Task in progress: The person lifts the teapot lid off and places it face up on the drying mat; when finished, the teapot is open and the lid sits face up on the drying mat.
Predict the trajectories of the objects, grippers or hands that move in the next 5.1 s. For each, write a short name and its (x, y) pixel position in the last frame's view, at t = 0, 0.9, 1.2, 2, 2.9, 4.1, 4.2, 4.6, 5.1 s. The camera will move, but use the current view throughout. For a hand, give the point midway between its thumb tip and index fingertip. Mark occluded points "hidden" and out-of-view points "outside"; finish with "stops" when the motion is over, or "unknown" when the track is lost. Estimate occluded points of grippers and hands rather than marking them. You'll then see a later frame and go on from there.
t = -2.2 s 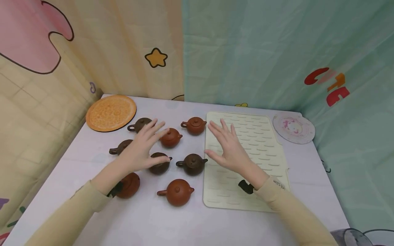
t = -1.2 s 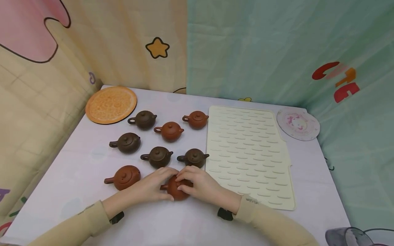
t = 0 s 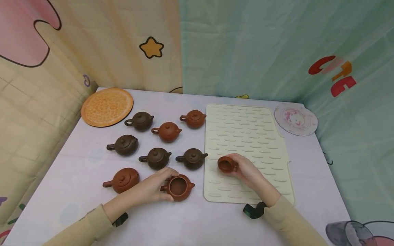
dark brown teapot lid: (193, 155) (193, 155) (193, 155) (193, 155) (194, 156) (226, 138) (228, 137) (225, 137) (223, 139)
left hand: (175, 189) (175, 189) (176, 190) (187, 154) (191, 159) stops
right hand: (225, 158) (224, 166) (224, 165) (200, 148) (191, 157) (228, 133) (228, 133) (227, 132) (225, 133)

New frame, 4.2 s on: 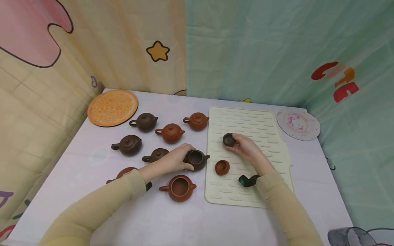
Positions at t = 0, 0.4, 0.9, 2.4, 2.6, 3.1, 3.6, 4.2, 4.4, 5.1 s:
small red-brown teapot lid: (198, 118) (198, 118) (198, 118) (198, 118) (198, 118) (199, 117) (205, 110) (231, 112) (231, 115) (233, 120)
left hand: (194, 160) (194, 160) (194, 160) (188, 118) stops
right hand: (230, 135) (229, 134) (227, 136) (199, 115) (197, 115) (196, 117) (205, 108) (234, 108) (233, 111) (235, 116)

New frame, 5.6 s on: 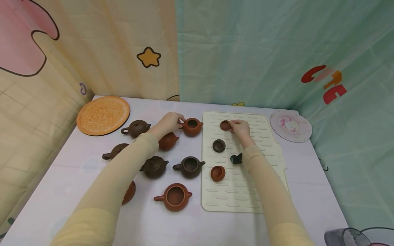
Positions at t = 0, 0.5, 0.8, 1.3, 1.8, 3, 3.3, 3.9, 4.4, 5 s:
red-brown teapot lid: (167, 137) (167, 137) (167, 137) (167, 137) (166, 136) (201, 122) (232, 130) (239, 135) stops
left hand: (182, 124) (176, 120) (159, 123) (151, 138) stops
right hand: (229, 122) (231, 118) (211, 114) (171, 127) (163, 135) (203, 119) (229, 122) (238, 129) (237, 132) (239, 134)

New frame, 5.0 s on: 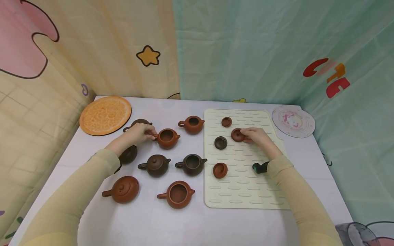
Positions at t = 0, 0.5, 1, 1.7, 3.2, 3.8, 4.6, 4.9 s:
dark brown teapot lid: (156, 162) (156, 162) (156, 162) (156, 162) (189, 142) (242, 154) (242, 161) (241, 162)
left hand: (153, 139) (153, 136) (144, 150) (141, 164) stops
right hand: (241, 131) (242, 129) (207, 125) (152, 159) (190, 140) (240, 150) (238, 158) (240, 159)

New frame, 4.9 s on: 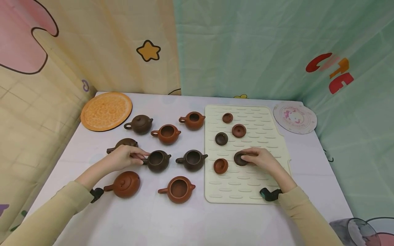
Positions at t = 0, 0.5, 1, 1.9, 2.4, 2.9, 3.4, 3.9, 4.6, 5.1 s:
red-brown teapot lid: (125, 182) (125, 182) (125, 182) (125, 181) (124, 181) (125, 171) (186, 126) (253, 115) (260, 125) (260, 126)
left hand: (143, 160) (143, 158) (124, 171) (118, 186) stops
right hand: (241, 155) (242, 151) (196, 141) (115, 184) (120, 185) (122, 169) (187, 124) (254, 113) (262, 120) (264, 121)

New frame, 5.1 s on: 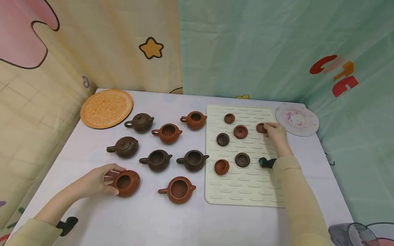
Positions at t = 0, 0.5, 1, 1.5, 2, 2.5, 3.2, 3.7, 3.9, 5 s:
dark brown teapot lid: (126, 143) (126, 143) (126, 143) (126, 142) (125, 143) (125, 142) (133, 130) (211, 123) (232, 126) (267, 146)
left hand: (120, 184) (112, 158) (119, 144) (123, 146) stops
right hand: (266, 123) (255, 112) (164, 117) (121, 140) (120, 144) (119, 144) (132, 130) (212, 120) (233, 123) (268, 139)

